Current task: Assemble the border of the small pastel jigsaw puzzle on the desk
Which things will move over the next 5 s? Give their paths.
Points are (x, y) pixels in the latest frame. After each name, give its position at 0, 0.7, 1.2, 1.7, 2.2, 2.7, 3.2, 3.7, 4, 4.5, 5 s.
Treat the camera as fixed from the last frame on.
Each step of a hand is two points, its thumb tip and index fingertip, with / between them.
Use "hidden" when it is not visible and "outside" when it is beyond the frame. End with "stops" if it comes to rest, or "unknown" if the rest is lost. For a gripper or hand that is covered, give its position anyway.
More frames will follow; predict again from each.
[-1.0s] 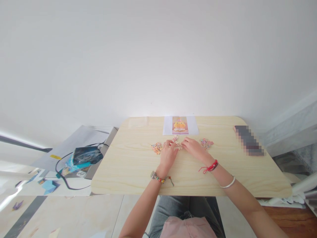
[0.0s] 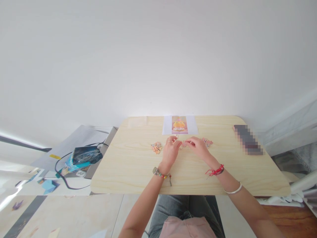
small pastel puzzle piece: (186, 142) (184, 144) (177, 144) (158, 143) hidden hidden hidden hidden hidden hidden hidden
small pastel puzzle piece: hidden hidden hidden hidden (184, 145) (185, 144) (185, 143) (184, 143) (178, 144) (155, 146) hidden
left hand: (180, 144)/(181, 144) (179, 145)/(180, 145) (173, 145)/(175, 144) (148, 145)/(149, 143) (173, 149)/(175, 147) (179, 145)/(180, 146) (180, 143)/(181, 144) (179, 144)/(180, 145) (174, 144)/(175, 145) (151, 147)/(152, 147) (169, 148)/(171, 146)
right hand: (187, 143)/(185, 145) (186, 145)/(184, 146) (180, 145)/(178, 147) (159, 143)/(160, 146) (187, 145)/(186, 146) (187, 144)/(186, 144) (187, 143)/(186, 145) (187, 143)/(185, 145) (181, 144)/(180, 146) (156, 146)/(157, 146) (188, 146)/(186, 145)

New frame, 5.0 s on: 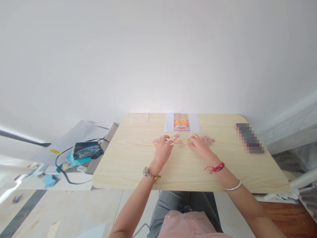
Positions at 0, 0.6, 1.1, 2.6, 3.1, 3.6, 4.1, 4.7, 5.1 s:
small pastel puzzle piece: hidden (187, 141) (185, 141) (194, 138) hidden hidden hidden hidden hidden
small pastel puzzle piece: hidden hidden hidden hidden hidden (184, 145) (184, 142) (188, 143) (169, 142)
left hand: (171, 146)/(173, 144) (181, 143)/(184, 141) (180, 142)/(181, 143) (179, 142)/(180, 141) (180, 148)/(180, 148) (179, 146)/(180, 147) (179, 142)/(180, 144) (184, 144)/(184, 145) (166, 144)/(166, 144)
right hand: (190, 144)/(187, 142) (190, 140)/(189, 144) (186, 144)/(184, 141) (197, 140)/(196, 140) (198, 143)/(195, 142) (187, 145)/(185, 146) (187, 144)/(185, 144) (191, 145)/(190, 146) (173, 143)/(173, 144)

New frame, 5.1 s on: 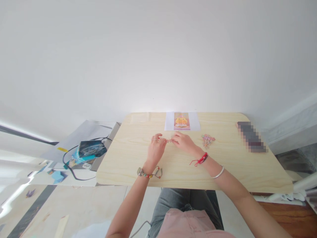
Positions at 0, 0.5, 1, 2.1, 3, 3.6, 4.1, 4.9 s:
small pastel puzzle piece: hidden hidden hidden hidden hidden (181, 139) (183, 141) (196, 140)
left hand: (166, 142)/(167, 143) (161, 142)/(161, 141) (180, 145)/(180, 145) (170, 143)/(171, 144) (165, 142)/(166, 141) (176, 142)/(178, 138) (180, 141)/(181, 142) (192, 139)/(193, 140)
right hand: (173, 141)/(173, 143) (180, 138)/(178, 139) (185, 143)/(184, 144) (177, 142)/(176, 144) (183, 139)/(181, 140) (183, 141)/(182, 140) (185, 140)/(185, 146) (199, 141)/(197, 141)

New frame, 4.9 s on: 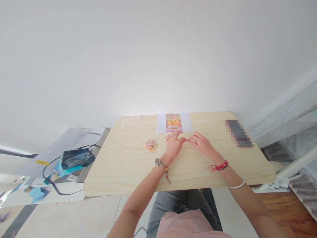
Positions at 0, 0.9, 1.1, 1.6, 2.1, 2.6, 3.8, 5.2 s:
small pastel puzzle piece: hidden hidden hidden (174, 140) (183, 140) (200, 138) hidden hidden
left hand: (184, 140)/(185, 140) (167, 143)/(169, 142) (168, 142)/(169, 143) (170, 141)/(171, 141) (180, 141)/(180, 141) (174, 141)/(176, 138) (171, 141)/(171, 137) (173, 142)/(174, 143)
right hand: (190, 142)/(189, 141) (174, 143)/(172, 141) (173, 142)/(173, 142) (177, 141)/(177, 143) (187, 140)/(186, 142) (203, 139)/(201, 141) (174, 139)/(172, 141) (179, 142)/(177, 143)

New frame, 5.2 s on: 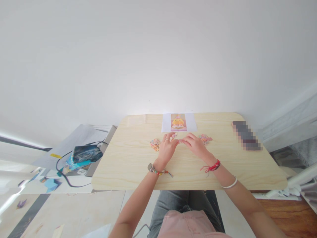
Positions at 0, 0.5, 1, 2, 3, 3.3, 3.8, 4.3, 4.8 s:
small pastel puzzle piece: (180, 141) (201, 137) hidden hidden hidden hidden hidden hidden hidden
small pastel puzzle piece: hidden hidden hidden hidden hidden (199, 138) (154, 141) hidden hidden
left hand: (178, 142)/(178, 143) (174, 142)/(175, 139) (173, 143)/(176, 142) (182, 144)/(184, 141) (198, 139)/(199, 140) (195, 139)/(196, 139) (150, 144)/(152, 145) (153, 145)/(155, 142) (175, 145)/(176, 145)
right hand: (183, 142)/(181, 143) (205, 140)/(202, 141) (201, 142)/(198, 143) (208, 141)/(206, 142) (207, 141)/(205, 142) (204, 139)/(202, 141) (157, 144)/(157, 142) (176, 139)/(174, 139) (181, 145)/(181, 147)

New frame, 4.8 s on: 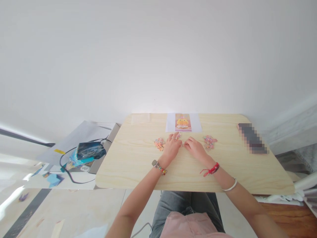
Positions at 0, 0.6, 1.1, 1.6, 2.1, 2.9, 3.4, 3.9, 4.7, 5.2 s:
small pastel puzzle piece: hidden (182, 145) (192, 142) (211, 141) hidden hidden hidden hidden hidden hidden
small pastel puzzle piece: hidden hidden hidden hidden hidden (177, 139) (183, 139) (189, 141) (160, 143) hidden
left hand: (179, 145)/(180, 145) (178, 145)/(179, 144) (189, 143)/(190, 142) (207, 141)/(206, 139) (169, 145)/(169, 141) (174, 139)/(174, 141) (179, 141)/(180, 141) (185, 141)/(186, 141) (156, 148)/(158, 147) (165, 145)/(166, 143)
right hand: (185, 145)/(185, 147) (184, 145)/(184, 148) (195, 143)/(193, 145) (212, 142)/(209, 142) (198, 142)/(196, 144) (181, 138)/(177, 139) (188, 140)/(186, 142) (193, 142)/(190, 143) (164, 144)/(162, 146) (183, 139)/(179, 139)

